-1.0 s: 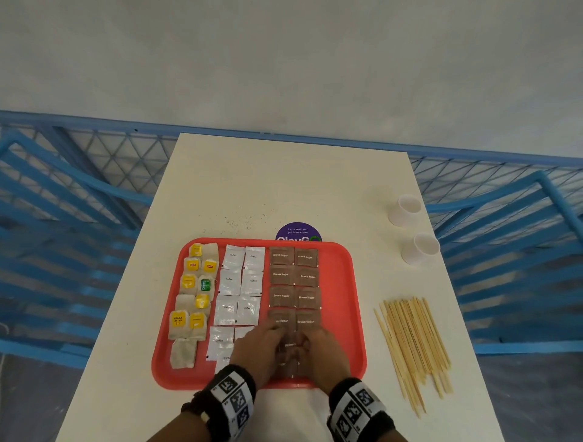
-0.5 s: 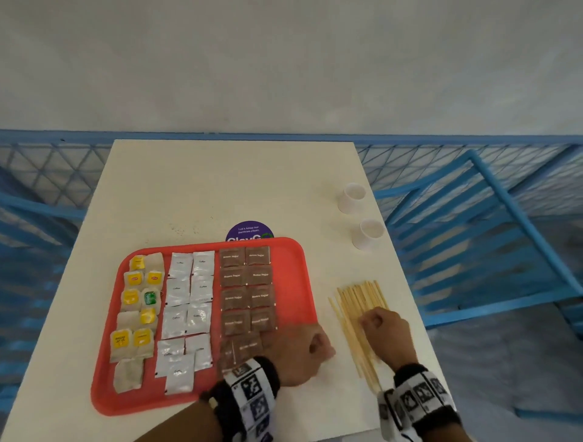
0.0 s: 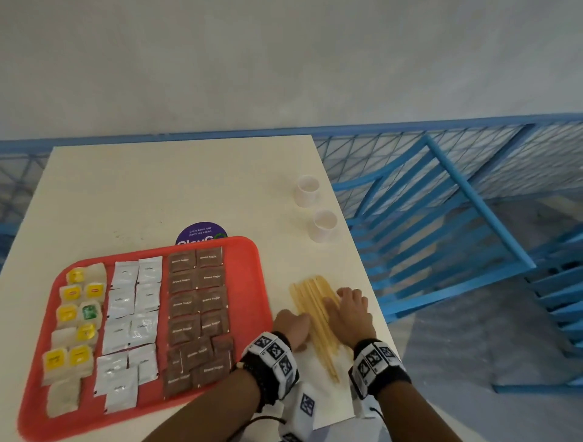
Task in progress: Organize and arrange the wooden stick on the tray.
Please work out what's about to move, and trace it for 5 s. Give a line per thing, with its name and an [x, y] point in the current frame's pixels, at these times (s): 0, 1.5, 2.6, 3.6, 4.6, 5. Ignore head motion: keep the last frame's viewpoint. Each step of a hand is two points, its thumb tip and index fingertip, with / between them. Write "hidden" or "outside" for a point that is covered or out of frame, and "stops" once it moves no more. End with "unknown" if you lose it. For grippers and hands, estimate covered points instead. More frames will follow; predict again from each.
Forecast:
bundle of wooden sticks: [320, 321] [303, 297] [349, 251] hidden [248, 289] [246, 297]
left hand: [310, 321]/[310, 330] [306, 285]/[306, 301] [258, 233]/[280, 257] [254, 290]/[238, 328] [242, 286]/[236, 285] [234, 295]/[235, 296]
right hand: [328, 299]/[339, 293] [303, 309]/[308, 308] [318, 243]/[323, 257] [251, 337]/[243, 310] [241, 306]/[251, 290] [246, 308]/[245, 294]

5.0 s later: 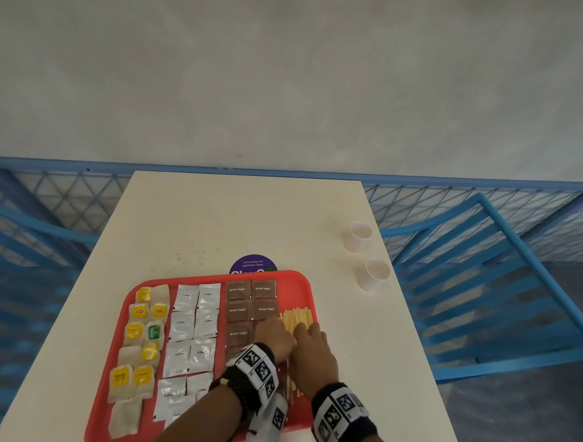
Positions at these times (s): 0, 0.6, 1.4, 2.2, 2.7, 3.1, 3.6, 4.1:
bundle of wooden sticks: [296, 339] [296, 344] [270, 324] [260, 290] [272, 274] stops
red tray with packets: [208, 354] [208, 354] [195, 327] [193, 289] stops
small white cup: [373, 274] [373, 274] [373, 274] [373, 274] [373, 274] [371, 272] [381, 314] [366, 325]
small white cup: [358, 237] [358, 237] [358, 237] [358, 237] [358, 237] [358, 237] [346, 234] [300, 249]
left hand: [285, 335]/[287, 336] [274, 334]/[281, 348] [74, 376]/[77, 404] [85, 342]/[85, 351] [188, 287]/[171, 306] [340, 253]/[327, 243] [355, 246]/[339, 230] [312, 262]/[295, 245]
right hand: [296, 350]/[295, 336] [301, 346]/[296, 342] [298, 364]/[293, 362] [288, 322]/[285, 323] [374, 320]/[379, 321] [356, 284]/[371, 263] [364, 338]/[373, 305] [352, 349]/[358, 317]

